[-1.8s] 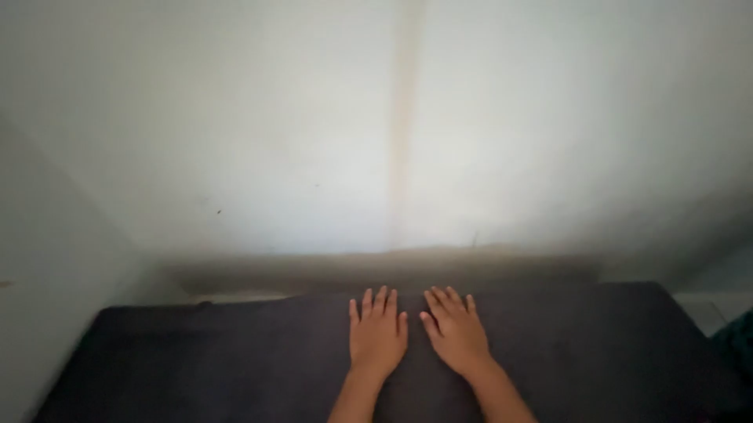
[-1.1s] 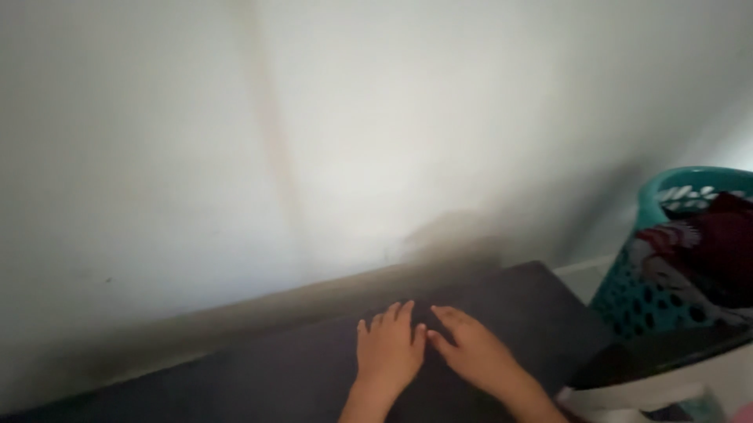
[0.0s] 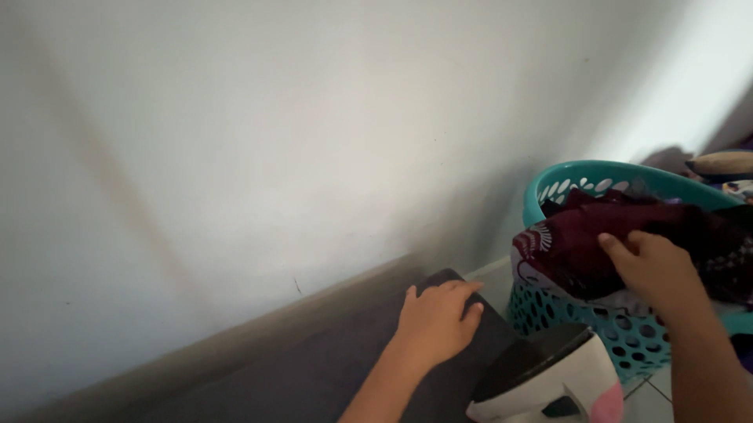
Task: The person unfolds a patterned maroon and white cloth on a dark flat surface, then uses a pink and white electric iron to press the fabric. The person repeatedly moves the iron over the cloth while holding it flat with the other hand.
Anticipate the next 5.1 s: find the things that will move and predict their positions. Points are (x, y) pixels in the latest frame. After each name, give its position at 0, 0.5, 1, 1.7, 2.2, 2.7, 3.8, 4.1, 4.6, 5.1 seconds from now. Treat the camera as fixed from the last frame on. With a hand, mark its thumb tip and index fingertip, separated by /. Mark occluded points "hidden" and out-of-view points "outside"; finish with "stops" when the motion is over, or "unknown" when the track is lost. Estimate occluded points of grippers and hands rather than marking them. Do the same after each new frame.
maroon and white patterned cloth: (600, 241) (450, 173) (237, 226) (254, 399) (233, 405) outside (229, 406) (224, 337) (247, 393) (263, 394)
left hand: (480, 305)/(481, 286) (486, 294)/(443, 223) (252, 284)/(214, 263) (201, 374)/(184, 370) (195, 401)/(177, 414) (42, 403)/(59, 383) (20, 422)/(69, 398) outside (213, 417)/(191, 416) (121, 339)/(155, 347)
right hand: (601, 234)/(622, 262) (565, 85)/(548, 76) (237, 40)/(183, 38) (281, 303)/(281, 306) (331, 319)/(343, 322) (484, 297)/(489, 298) (340, 278)/(346, 271) (366, 199)/(363, 182) (335, 268)/(332, 270) (336, 292)/(338, 294)

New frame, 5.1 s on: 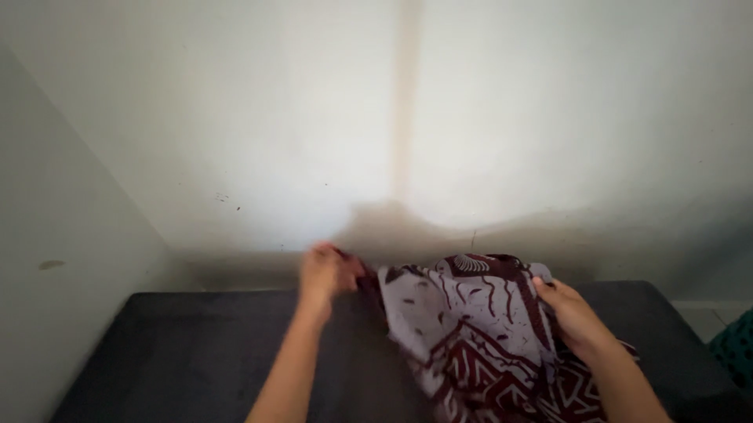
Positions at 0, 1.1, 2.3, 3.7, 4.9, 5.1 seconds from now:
maroon and white patterned cloth: (482, 341) (458, 331) (435, 351) (428, 357) (427, 353) (421, 349)
left hand: (333, 243)/(352, 260) (320, 248)/(328, 248) (332, 310)/(333, 302) (292, 296)/(298, 287) (290, 391)/(302, 337) (259, 355)/(270, 313)
right hand: (533, 279)/(525, 281) (570, 257)/(574, 263) (527, 296)/(527, 287) (544, 305)/(553, 307) (560, 350)/(556, 294) (593, 325)/(582, 302)

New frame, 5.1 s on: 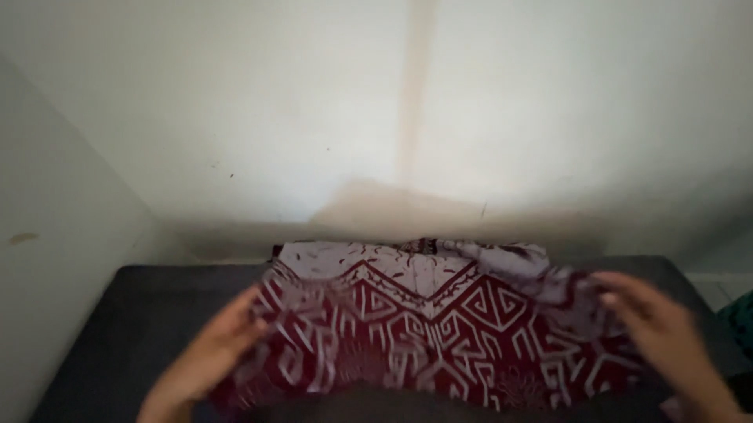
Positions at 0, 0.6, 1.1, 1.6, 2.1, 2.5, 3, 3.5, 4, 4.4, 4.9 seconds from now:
maroon and white patterned cloth: (433, 323) (427, 342) (441, 326) (441, 330) (435, 327) (426, 335) (431, 338) (430, 343) (438, 347) stops
left hand: (268, 326)/(277, 285) (270, 305)/(266, 337) (278, 249)/(266, 236) (283, 272)/(289, 247) (292, 314)/(274, 292) (281, 330)/(272, 306) (283, 365)/(279, 316) (270, 369)/(260, 332) (444, 272)/(423, 279) (313, 259)/(309, 279) (294, 262)/(276, 271)
right hand: (609, 302)/(599, 279) (566, 300)/(583, 296) (605, 223)/(611, 220) (584, 273)/(590, 275) (597, 317)/(606, 312) (602, 325)/(611, 320) (618, 354)/(632, 368) (617, 365)/(629, 352) (435, 276)/(442, 266) (535, 253)/(547, 268) (568, 260)/(576, 265)

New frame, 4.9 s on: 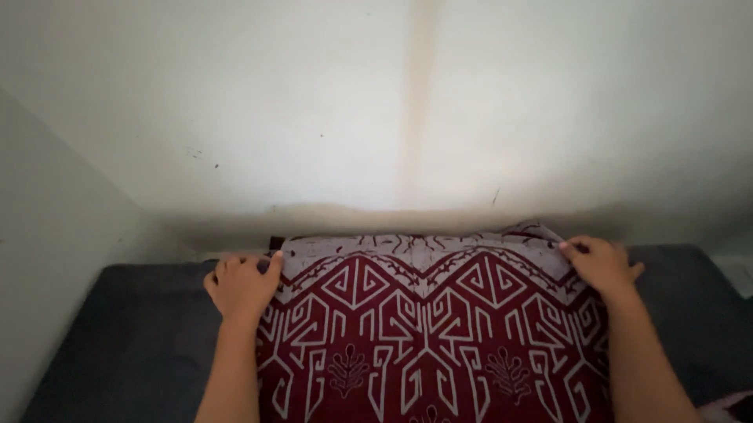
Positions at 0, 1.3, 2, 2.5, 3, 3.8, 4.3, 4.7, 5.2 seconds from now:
maroon and white patterned cloth: (428, 329) (421, 330) (427, 330) (414, 321) stops
pink and white electric iron: (730, 409) (730, 409) (730, 409) (730, 409) (730, 409) (730, 409) (694, 396) (663, 386) (622, 371)
left hand: (279, 254)/(261, 263) (253, 348)/(239, 356) (249, 366)/(233, 371) (426, 320)/(421, 289) (451, 304)/(432, 261) outside/(546, 377) (528, 416)/(534, 406) (513, 399)/(526, 396) (509, 392)/(522, 391)
right hand: (559, 241)/(567, 245) (630, 340)/(628, 325) (632, 343)/(638, 324) (465, 313)/(466, 284) (512, 271)/(521, 241) (555, 401)/(571, 351) unknown

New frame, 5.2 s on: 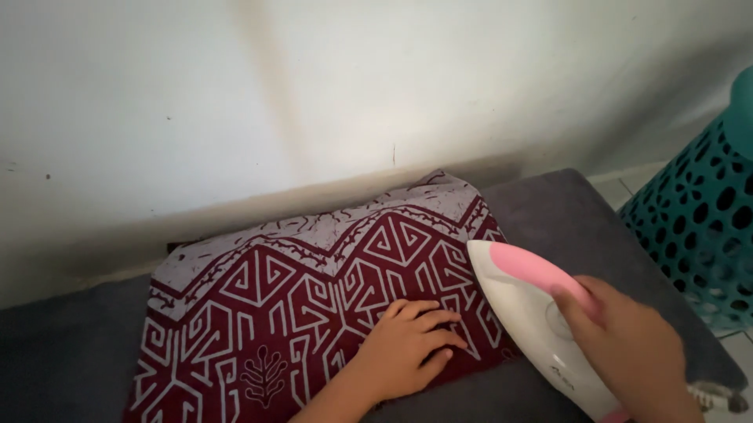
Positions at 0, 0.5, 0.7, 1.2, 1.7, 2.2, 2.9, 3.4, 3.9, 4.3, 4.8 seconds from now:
pink and white electric iron: (551, 323) (523, 250) (515, 237) (491, 302) (494, 229) (411, 250) (396, 249) (364, 260) (302, 318) (346, 282) (313, 386)
left hand: (452, 353)/(465, 348) (452, 352)/(465, 344) (451, 353)/(464, 345) (456, 353)/(458, 351) (454, 353)/(454, 355) (453, 351)/(454, 347) (432, 340)/(446, 330) (330, 250)/(336, 230) (301, 247)/(300, 223) (297, 246)/(297, 218) (307, 247)/(309, 226)
right hand: (557, 296)/(565, 297) (535, 199)/(560, 230) (523, 183)/(554, 218) (508, 271)/(554, 288) (503, 180)/(538, 208) (446, 209)/(482, 228) (429, 200)/(464, 214) (404, 211)/(445, 213) (394, 269)/(428, 253) (392, 230)/(435, 222) (410, 310)/(436, 288)

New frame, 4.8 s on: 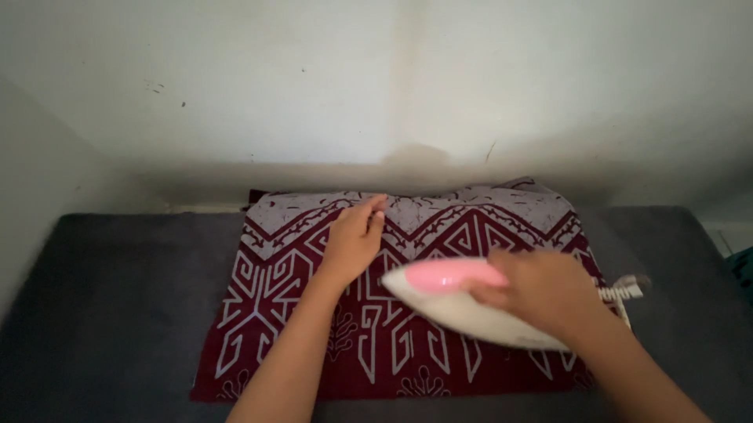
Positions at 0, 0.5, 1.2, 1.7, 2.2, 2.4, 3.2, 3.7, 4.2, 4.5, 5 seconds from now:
pink and white electric iron: (476, 300) (503, 365) (584, 296) (570, 262) (560, 257) (559, 228) (543, 238) (536, 254) (511, 231) (509, 239) (503, 235)
left hand: (382, 216)/(385, 199) (446, 263)/(443, 229) (452, 281)/(454, 242) (453, 290)/(457, 256) (457, 286)/(448, 236) (456, 283)/(447, 237) (453, 284)/(443, 235) (449, 272)/(427, 218) (442, 264)/(413, 216) (440, 263)/(412, 216) (398, 227)/(381, 185)
right hand: (471, 294)/(497, 280) (504, 381)/(541, 364) (591, 282)/(638, 283) (571, 228)/(603, 251) (560, 230)/(597, 245) (559, 188)/(592, 215) (544, 203)/(578, 227) (536, 226)/(565, 236) (507, 195)/(539, 209) (503, 213)/(535, 217) (497, 205)/(530, 220)

